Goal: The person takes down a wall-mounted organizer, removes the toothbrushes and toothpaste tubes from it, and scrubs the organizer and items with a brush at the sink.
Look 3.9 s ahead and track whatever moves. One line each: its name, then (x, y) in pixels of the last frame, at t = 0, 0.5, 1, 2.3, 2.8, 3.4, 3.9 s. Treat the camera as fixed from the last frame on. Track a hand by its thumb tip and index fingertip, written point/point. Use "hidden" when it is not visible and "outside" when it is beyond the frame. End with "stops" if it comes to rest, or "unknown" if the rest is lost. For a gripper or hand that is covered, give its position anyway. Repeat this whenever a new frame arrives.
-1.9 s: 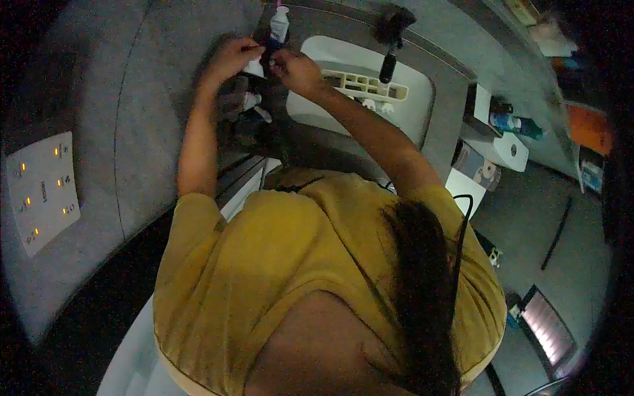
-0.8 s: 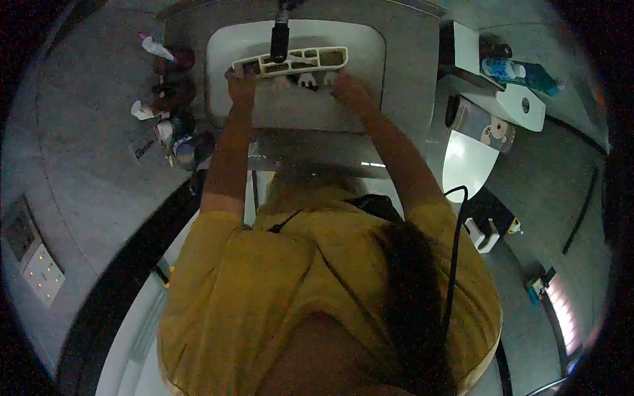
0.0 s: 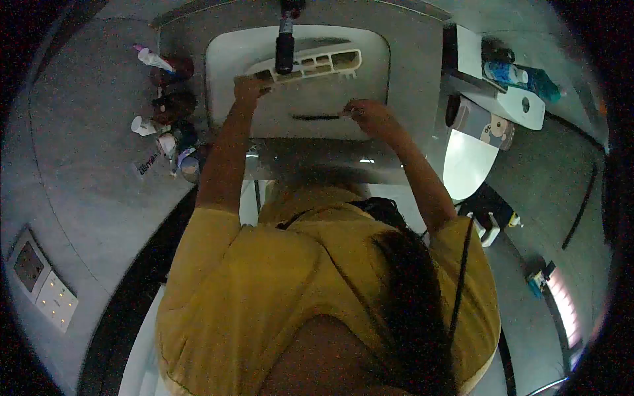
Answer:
white compartment organizer with clips: (305, 66) (315, 68) (325, 77) (357, 59) (365, 60) (357, 67) (351, 71)
narrow scrub brush with black bristles: (335, 117) (326, 91) (395, 53) (423, 32) (433, 31) (424, 40) (408, 42)
left hand: (259, 72)/(260, 72) (268, 83)/(267, 81) (264, 90)/(272, 87) (279, 64)/(291, 58) (263, 81)/(255, 72) (308, 90)/(311, 88) (311, 100)/(312, 100)
right hand: (351, 116)/(347, 109) (346, 100)/(339, 87) (392, 70)/(400, 64) (423, 56)/(408, 54) (430, 59)/(417, 57) (411, 62)/(416, 55) (386, 63)/(405, 49)

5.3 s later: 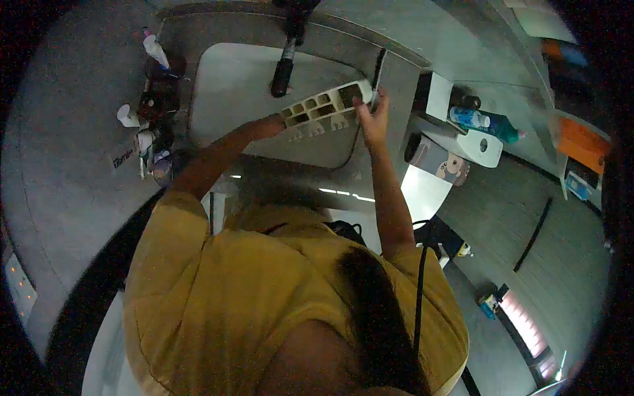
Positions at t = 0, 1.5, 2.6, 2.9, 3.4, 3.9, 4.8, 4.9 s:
white compartment organizer with clips: (322, 105) (292, 93) (279, 95) stops
narrow scrub brush with black bristles: (377, 79) (360, 92) (321, 77) (313, 69) (300, 64) (307, 64) (303, 74) (305, 70)
small yellow-green toothbrush: hidden (233, 100) (272, 101) (299, 83) (264, 98) (222, 126) (127, 212) (130, 213)
left hand: (286, 130)/(286, 128) (221, 104)/(222, 98) (270, 95)/(273, 93) (276, 100)/(275, 97) (267, 102)/(263, 103) (277, 100)/(274, 96) (129, 218)/(124, 214) (129, 220)/(123, 218)
right hand: (358, 102)/(376, 87) (332, 100)/(348, 101) (302, 90)/(302, 87) (295, 89)/(299, 84) (281, 88)/(281, 92) (293, 88)/(290, 87) (302, 77)/(295, 82) (302, 77)/(295, 80)

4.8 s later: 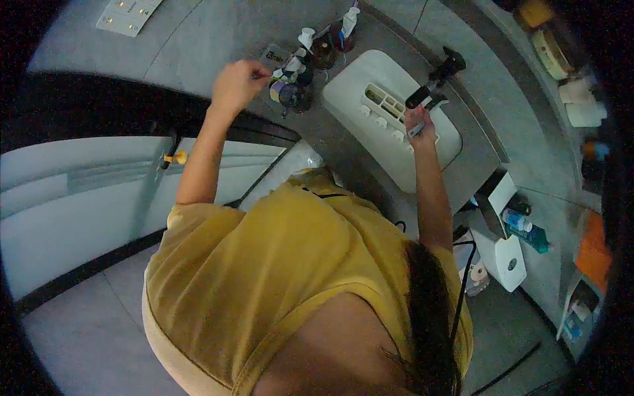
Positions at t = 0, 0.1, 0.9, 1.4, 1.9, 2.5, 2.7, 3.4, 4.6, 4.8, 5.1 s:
white compartment organizer with clips: (394, 109) (394, 109) (394, 109) (401, 117) (409, 116) (408, 106) (401, 108) (400, 118) (410, 123) (400, 117) (402, 121)
narrow scrub brush with black bristles: (429, 107) (431, 105) (426, 126) (450, 139) (452, 134) (458, 143) (429, 140) (414, 135) (434, 155) (438, 153) (435, 158)
left hand: (268, 80)/(264, 75) (259, 85)/(253, 81) (291, 62)/(290, 60) (385, 113)/(377, 104) (403, 113)/(386, 102) (385, 102)/(386, 87) (376, 101)/(381, 90) (374, 114)/(382, 102) (404, 124)/(396, 129) (394, 122)/(389, 126) (394, 125)/(387, 127)
right hand: (427, 109)/(421, 108) (426, 109)/(421, 108) (424, 129)/(413, 134) (436, 143)/(439, 148) (435, 142)/(435, 147) (452, 146)/(441, 153) (434, 151)/(424, 155) (414, 151)/(419, 140) (429, 168)/(431, 164) (436, 168)/(437, 163) (434, 174)/(436, 168)

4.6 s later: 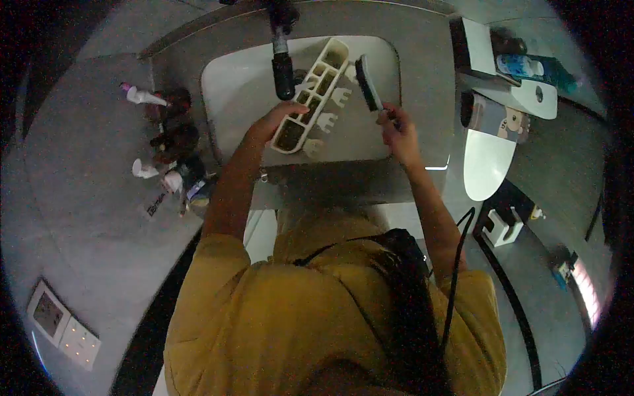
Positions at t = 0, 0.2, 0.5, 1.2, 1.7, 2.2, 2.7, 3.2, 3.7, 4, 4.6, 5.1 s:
white compartment organizer with clips: (313, 95) (297, 104) (303, 104) (293, 101) (293, 93) (321, 62) (335, 68) (325, 102) (289, 102) (289, 93) (287, 88) (288, 85)
narrow scrub brush with black bristles: (373, 96) (375, 93) (378, 97) (386, 110) (385, 107) (395, 106) (377, 151) (371, 184) (406, 128) (398, 109) (349, 97) (343, 90)
left hand: (308, 107)/(310, 114) (297, 116)/(301, 120) (301, 119)/(300, 121) (300, 133)/(290, 105) (281, 131)/(282, 102) (308, 84)/(313, 80) (330, 73)/(339, 73) (323, 118)/(327, 116) (303, 103)/(307, 93) (302, 93)/(300, 80) (319, 99)/(315, 89) (316, 92)/(315, 88)
right hand: (382, 118)/(380, 108) (389, 113)/(385, 103) (393, 118)/(390, 106) (398, 129)/(395, 118) (397, 126)/(394, 116) (404, 127)/(401, 115) (398, 172)/(393, 158) (385, 207)/(384, 191) (415, 160)/(417, 143) (416, 138)/(414, 122) (373, 117)/(363, 104) (360, 110)/(358, 106)

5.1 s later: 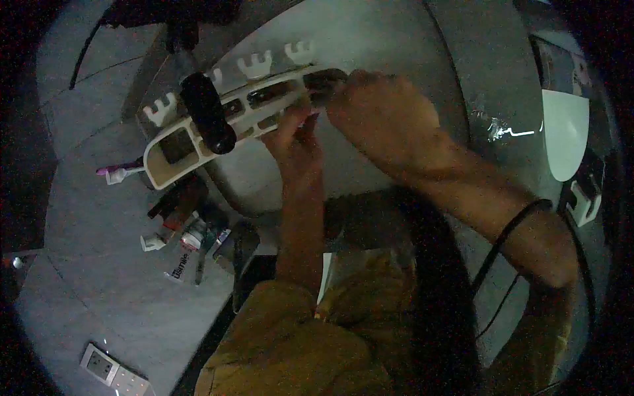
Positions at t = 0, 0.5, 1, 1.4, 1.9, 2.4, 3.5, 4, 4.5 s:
white compartment organizer with clips: (248, 114) (247, 117) (253, 115) (257, 111) (250, 120) (251, 117) (328, 83) (364, 108) (469, 85)
narrow scrub brush with black bristles: (322, 93) (314, 107) (312, 117) (354, 111) (443, 106) (438, 68) (485, 31) (507, 13) hidden
left hand: (288, 108)/(292, 100) (282, 121)/(286, 116) (285, 114)/(291, 114) (287, 108)/(288, 95) (278, 119)/(265, 97) (273, 115)/(277, 98) (385, 83)/(382, 59) (409, 123)/(424, 84) unknown
right hand: (361, 117)/(358, 110) (349, 118)/(341, 107) (337, 132)/(343, 123) (416, 141)/(407, 125) (492, 140)/(478, 122) (462, 112)/(460, 91) (494, 55)/(484, 43) (522, 62)/(506, 45) unknown

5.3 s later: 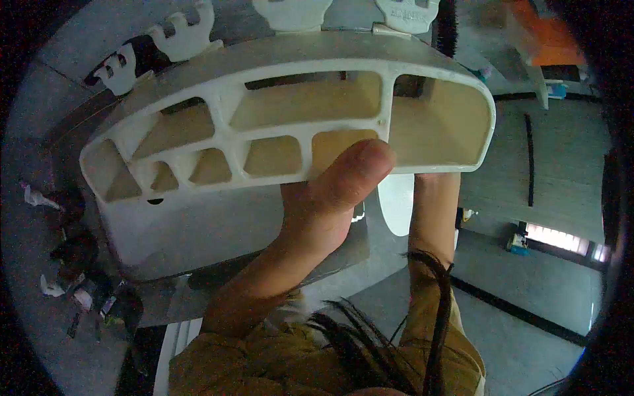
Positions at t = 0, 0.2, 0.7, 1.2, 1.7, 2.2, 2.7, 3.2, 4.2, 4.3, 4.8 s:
white compartment organizer with clips: (282, 124) (263, 120) (195, 200) (90, 342) (79, 354) (46, 328) (59, 271) (62, 245) (118, 214) (110, 209) (139, 232)
narrow scrub brush with black bristles: (447, 30) (420, 26) (310, 110) (206, 124) (112, 141) (85, 110) outside hidden hidden hidden (226, 262)
left hand: (369, 158)/(358, 103) (338, 143)/(326, 95) (288, 225)/(253, 181) (137, 375)/(113, 321) outside/(113, 339) (95, 382)/(67, 316) (97, 317)/(85, 261) (135, 310)/(91, 242) (171, 246)/(126, 215) (170, 263)/(118, 225) (180, 240)/(166, 218)
right hand: (462, 106)/(435, 68) (430, 92)/(407, 58) (334, 159)/(323, 154) (258, 165)/(258, 134) (152, 139)/(134, 122) (117, 99)/(105, 81) outside outside/(220, 390) (225, 295)/(209, 275) (201, 321)/(183, 298) (248, 260)/(248, 242)

